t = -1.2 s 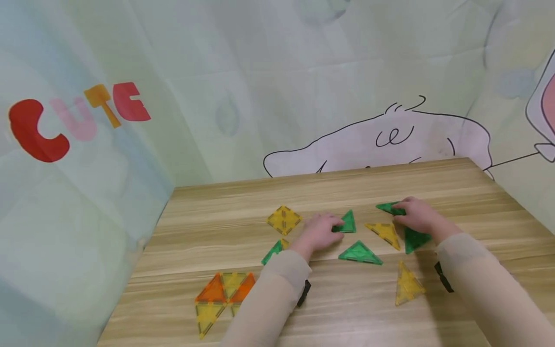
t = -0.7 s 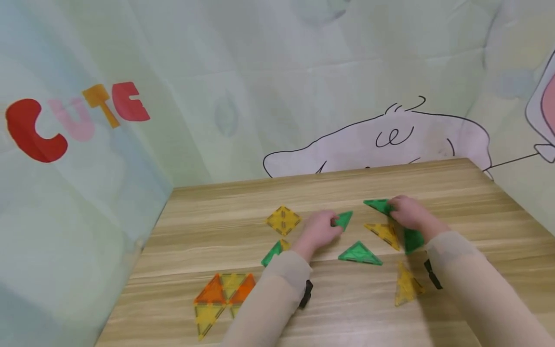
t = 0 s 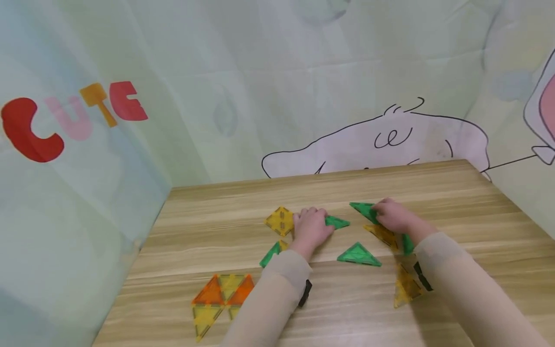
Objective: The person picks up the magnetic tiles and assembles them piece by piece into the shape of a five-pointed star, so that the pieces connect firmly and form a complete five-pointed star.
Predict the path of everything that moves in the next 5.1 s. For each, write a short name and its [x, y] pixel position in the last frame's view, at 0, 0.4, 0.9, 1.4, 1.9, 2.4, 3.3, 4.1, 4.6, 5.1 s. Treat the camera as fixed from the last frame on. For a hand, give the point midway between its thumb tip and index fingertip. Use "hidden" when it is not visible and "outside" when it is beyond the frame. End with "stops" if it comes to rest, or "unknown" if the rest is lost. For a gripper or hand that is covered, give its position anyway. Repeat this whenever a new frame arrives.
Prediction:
green triangle tile: [366, 210] [354, 213] [345, 214] stops
green triangle tile: [408, 244] [408, 244] [408, 244] [408, 240] [408, 241] [414, 238] [427, 240] stops
yellow triangle tile: [384, 235] [384, 235] [384, 235] [384, 235] [393, 241] [386, 232] [390, 234] [398, 244] [392, 251] [381, 246]
yellow triangle tile: [406, 287] [406, 287] [406, 287] [406, 287] [406, 287] [406, 287] [406, 287] [409, 270] [401, 258] [395, 247]
left hand: [319, 220] [323, 221] [323, 219] [347, 230] [377, 241] [371, 236] [376, 240] [381, 248] [374, 252] [347, 249]
right hand: [362, 211] [350, 215] [348, 215] [382, 227] [388, 236] [406, 234] [413, 237] [398, 254] [391, 251] [373, 252]

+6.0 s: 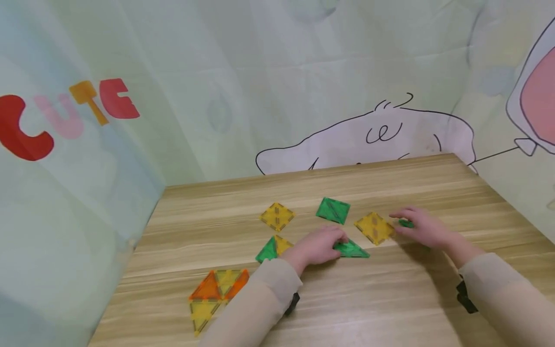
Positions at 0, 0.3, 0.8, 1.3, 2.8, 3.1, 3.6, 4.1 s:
green triangle tile: [406, 225] [418, 232] [413, 260] [388, 264] [351, 253] stops
green triangle tile: [351, 250] [350, 250] [349, 250] [343, 249] [332, 250] stops
left hand: [333, 245] [333, 244] [332, 246] [329, 246] [322, 247] stops
right hand: [380, 223] [401, 236] [397, 260] [373, 264] [337, 254] [334, 252] stops

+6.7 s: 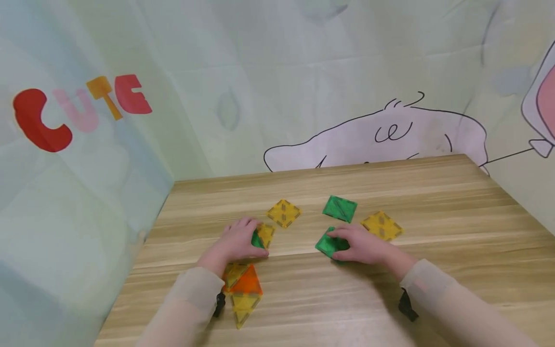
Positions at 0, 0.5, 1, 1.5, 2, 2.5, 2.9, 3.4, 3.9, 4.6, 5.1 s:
green triangle tile: [340, 245] [338, 244] [330, 239] [333, 236] stops
green triangle tile: [326, 245] [324, 244] [316, 239] stops
green and yellow tile pair: [260, 236] [255, 233] [248, 232] stops
orange and yellow five-tile assembly: [240, 289] [240, 289] [240, 289] [228, 289] [229, 287] [262, 282] [287, 277] [294, 277] stops
left hand: [256, 236] [250, 231] [235, 235] [219, 259] [218, 266] [234, 275] [254, 279] [259, 274] [261, 276] [261, 271] [261, 261]
right hand: [319, 244] [318, 243] [309, 238] [274, 259] [247, 290] [276, 276] [301, 273] [314, 270] [311, 272] [308, 273] [301, 262]

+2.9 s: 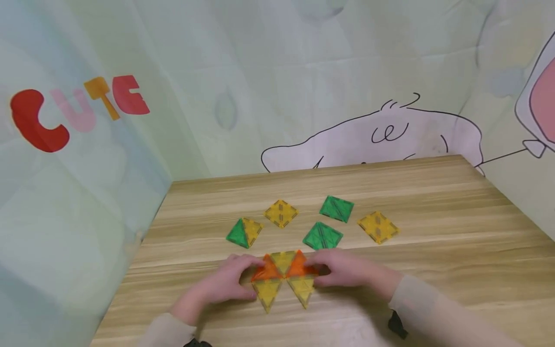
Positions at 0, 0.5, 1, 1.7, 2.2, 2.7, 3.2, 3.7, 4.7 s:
orange and yellow five-tile assembly: [284, 276] [291, 275] [291, 275] [290, 274] [289, 274] [290, 268] [291, 263] stops
left hand: [252, 278] [256, 274] [258, 275] [259, 270] [259, 260] [259, 255] [258, 250] [259, 251] [267, 247]
right hand: [298, 272] [311, 269] [308, 271] [305, 272] [299, 261] [300, 255] [302, 248] [297, 252] [289, 250]

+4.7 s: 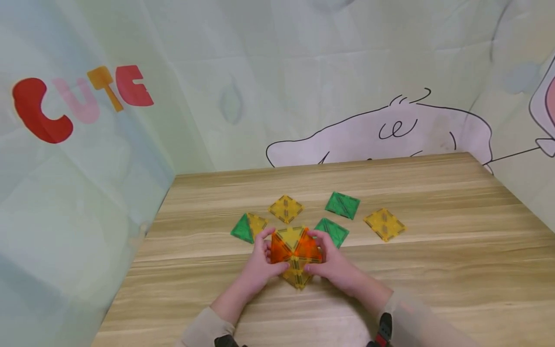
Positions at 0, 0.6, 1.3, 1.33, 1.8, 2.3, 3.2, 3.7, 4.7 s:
orange and yellow five-tile assembly: [296, 256] [294, 262] [293, 264] [293, 265] [294, 267] [294, 270] [294, 273] stops
left hand: [272, 243] [271, 251] [273, 255] [273, 255] [274, 255] [277, 258] [278, 258] [287, 239] [305, 232]
right hand: [294, 247] [291, 250] [292, 252] [292, 252] [291, 254] [291, 258] [294, 260] [317, 240] [325, 232]

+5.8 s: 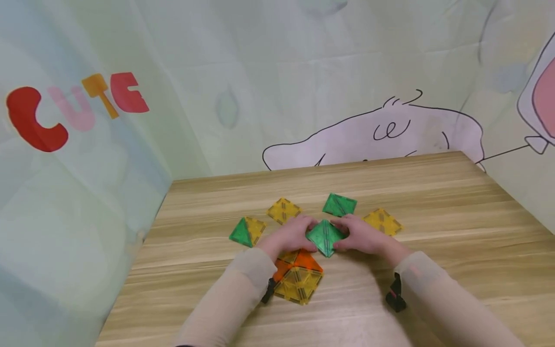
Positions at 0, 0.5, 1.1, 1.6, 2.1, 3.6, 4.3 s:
green triangle tile: [332, 237] [333, 241] [330, 242] [325, 248] [321, 250] [317, 256] [317, 256]
green triangle tile: [318, 238] [319, 242] [315, 243] [310, 249] [308, 251] stops
left hand: [308, 235] [309, 231] [307, 224] [301, 230] [306, 234] [286, 222] [242, 227]
right hand: [320, 231] [319, 226] [318, 224] [314, 232] [313, 236] [320, 222] [299, 219]

